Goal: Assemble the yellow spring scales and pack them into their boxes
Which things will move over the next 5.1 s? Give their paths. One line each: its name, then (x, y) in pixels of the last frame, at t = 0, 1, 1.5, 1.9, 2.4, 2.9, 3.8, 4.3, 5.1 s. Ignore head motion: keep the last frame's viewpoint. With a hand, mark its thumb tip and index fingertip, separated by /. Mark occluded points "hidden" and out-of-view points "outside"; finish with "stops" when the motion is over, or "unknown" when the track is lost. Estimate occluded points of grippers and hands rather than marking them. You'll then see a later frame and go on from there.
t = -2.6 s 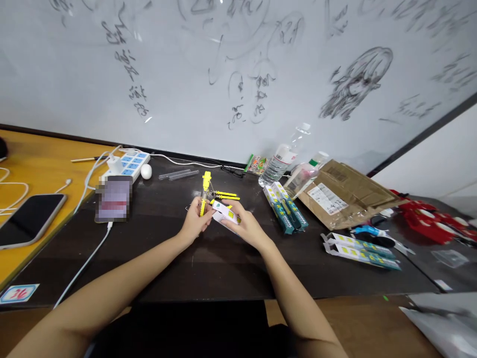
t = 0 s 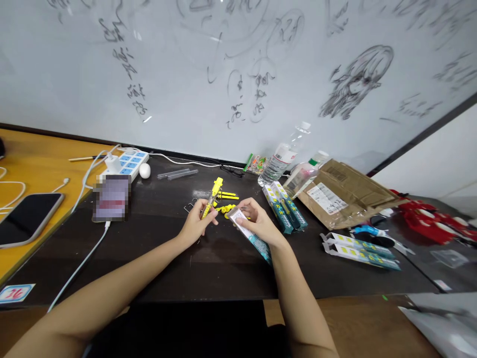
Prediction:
assembled yellow spring scale: (212, 199) (220, 202) (220, 201) (226, 188) (246, 198) (253, 200) (262, 212) hidden hidden
long white and teal box: (251, 235) (260, 239) (259, 241) (259, 242) (264, 244) (267, 243) (265, 242) (253, 221) (253, 217)
left hand: (232, 206)/(226, 204) (226, 205)/(230, 196) (219, 195)/(231, 190) (237, 186)/(244, 177) (256, 192)/(260, 180) (253, 173)/(262, 172) (287, 194)/(289, 197) (286, 194)/(297, 197) (280, 192)/(286, 182)
right hand: (251, 215)/(254, 204) (267, 201)/(259, 195) (264, 206)/(254, 199) (265, 206)/(254, 199) (274, 206)/(260, 200) (280, 206)/(266, 199) (287, 208)/(268, 195) (287, 205)/(278, 189) (284, 202)/(278, 190)

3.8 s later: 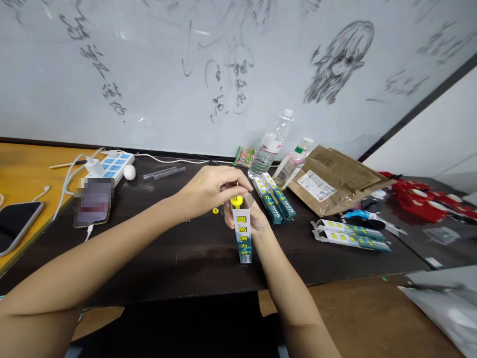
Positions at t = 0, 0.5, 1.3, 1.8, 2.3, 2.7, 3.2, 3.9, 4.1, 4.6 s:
long white and teal box: (244, 236) (230, 216) (230, 212) (224, 211) (223, 209) (224, 207) (221, 203) stops
left hand: (259, 186)/(263, 189) (259, 186)/(271, 188) (254, 184)/(259, 174) (249, 188)/(242, 166) (243, 185)/(244, 184) (245, 195)/(246, 185) (249, 193)/(238, 179) (250, 193)/(241, 176) (251, 192)/(241, 175) (247, 187)/(241, 172)
right hand: (263, 200)/(247, 189) (264, 198)/(257, 181) (259, 195)/(256, 182) (249, 196)/(251, 177) (247, 195)/(249, 174) (266, 185)/(254, 177) (247, 178)/(247, 179) (246, 181)/(244, 185) (246, 180)/(243, 182) (243, 179)/(236, 177)

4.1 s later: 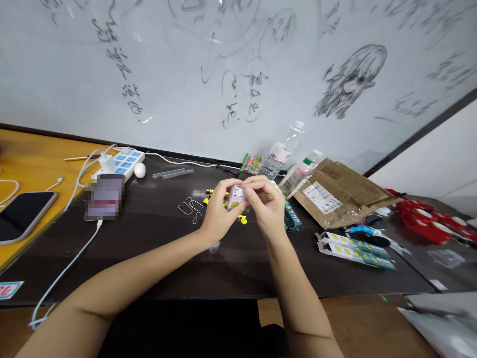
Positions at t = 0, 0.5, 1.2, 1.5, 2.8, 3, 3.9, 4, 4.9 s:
long white and teal box: (230, 209) (231, 207) (228, 203) (217, 205) (276, 199) (276, 198) (279, 198) (279, 198) (281, 202)
left hand: (263, 197)/(254, 180) (259, 192)/(254, 177) (240, 208)/(239, 188) (232, 208)/(228, 196) (227, 208)/(230, 197) (227, 208)/(230, 200) (229, 210)/(232, 202) (229, 210)/(232, 202) (205, 191)/(211, 192)
right hand: (261, 185)/(258, 187) (257, 184)/(251, 182) (249, 190)/(256, 168) (232, 204)/(234, 188) (291, 201)/(298, 197) (291, 202)/(298, 195) (291, 207)/(294, 199) (292, 208)/(293, 199) (255, 203)/(252, 198)

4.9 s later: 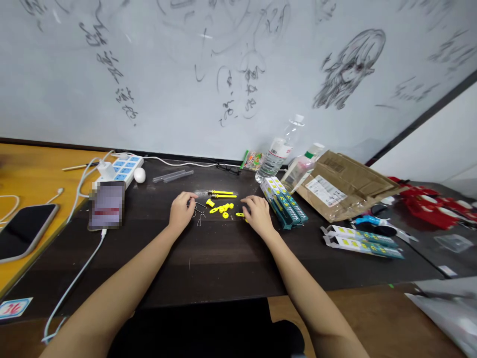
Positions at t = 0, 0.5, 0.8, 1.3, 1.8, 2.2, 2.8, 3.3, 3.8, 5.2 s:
yellow rod with spring: (224, 196) (223, 195) (220, 191) (221, 213) (222, 221) (222, 223) (219, 219) (218, 218) (218, 221) (196, 201)
small round yellow cap: (225, 215) (225, 215) (225, 215) (225, 215) (225, 215) (225, 215) (223, 214) (222, 217) (226, 219) (198, 194)
left hand: (207, 193)/(213, 193) (218, 201)/(223, 201) (222, 202)/(229, 193) (232, 211)/(234, 210) (235, 218)/(236, 216) (235, 219)/(236, 218) (230, 215)/(231, 215) (231, 214)/(232, 215) (232, 218)/(234, 210) (212, 193)/(214, 194)
right hand: (258, 201)/(255, 197) (251, 192)/(249, 195) (246, 192)/(246, 193) (241, 204)/(241, 203) (257, 191)/(255, 194) (245, 207)/(246, 206) (239, 212)/(238, 209) (238, 217)/(235, 211) (235, 219)/(232, 214) (223, 224)/(216, 216)

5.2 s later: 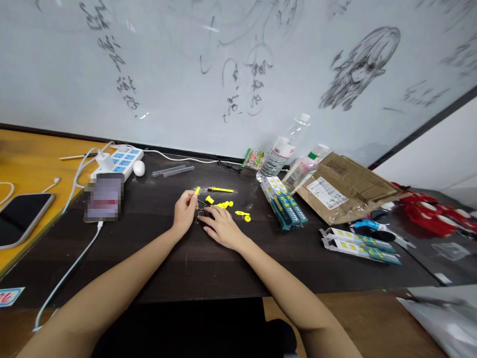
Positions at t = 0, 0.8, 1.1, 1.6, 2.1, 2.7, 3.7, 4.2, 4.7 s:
yellow rod with spring: (195, 197) (207, 205) (205, 215) (207, 214) (208, 214) (206, 215) (212, 206) (217, 212) (211, 222)
small round yellow cap: (198, 190) (210, 200) (211, 200) (214, 200) (214, 201) (211, 201) hidden hidden hidden
metal wire hook: (199, 217) (216, 235) (221, 221) (219, 213) (219, 219) (218, 220) (223, 210) (224, 212) (222, 218)
left hand: (212, 190)/(214, 191) (226, 200)/(226, 203) (228, 197)/(227, 200) (231, 199)/(226, 199) (230, 199)/(228, 201) (229, 197)/(231, 203) (232, 202)/(233, 206) (235, 210)/(235, 217) (236, 209)/(234, 214)
right hand: (221, 222)/(214, 213) (241, 230)/(240, 232) (241, 224)/(241, 223) (236, 217)/(238, 211) (238, 213)/(236, 208) (236, 217)/(235, 215) (240, 207)/(241, 210) stops

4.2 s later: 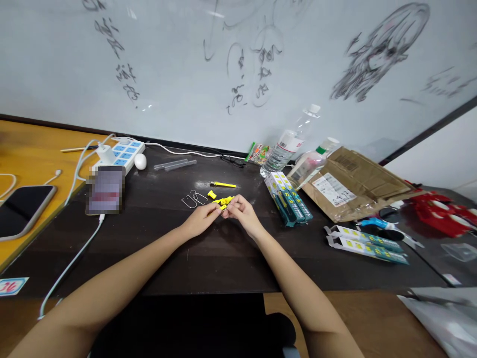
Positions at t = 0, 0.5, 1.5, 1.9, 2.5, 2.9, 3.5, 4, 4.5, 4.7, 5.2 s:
yellow rod with spring: (219, 208) (212, 218) (213, 217) (214, 218) (220, 215) stops
metal wire hook: (226, 208) (223, 214) (224, 215) (224, 215) (224, 219) hidden hidden hidden hidden hidden hidden
left hand: (237, 206)/(237, 213) (238, 205)/(236, 210) (240, 209)/(234, 213) (239, 209)/(235, 213) (239, 212)/(235, 217) (237, 209)/(240, 218) (238, 215)/(235, 220) (238, 214)/(235, 217) (238, 216)/(236, 222) (239, 216)/(237, 222) (238, 212)/(239, 218)
right hand: (241, 200)/(246, 202) (240, 203)/(245, 203) (238, 205)/(243, 206) (240, 203)/(244, 205) (240, 210)/(244, 211) (241, 206)/(245, 210) (240, 214)/(245, 217) (240, 211)/(243, 215) stops

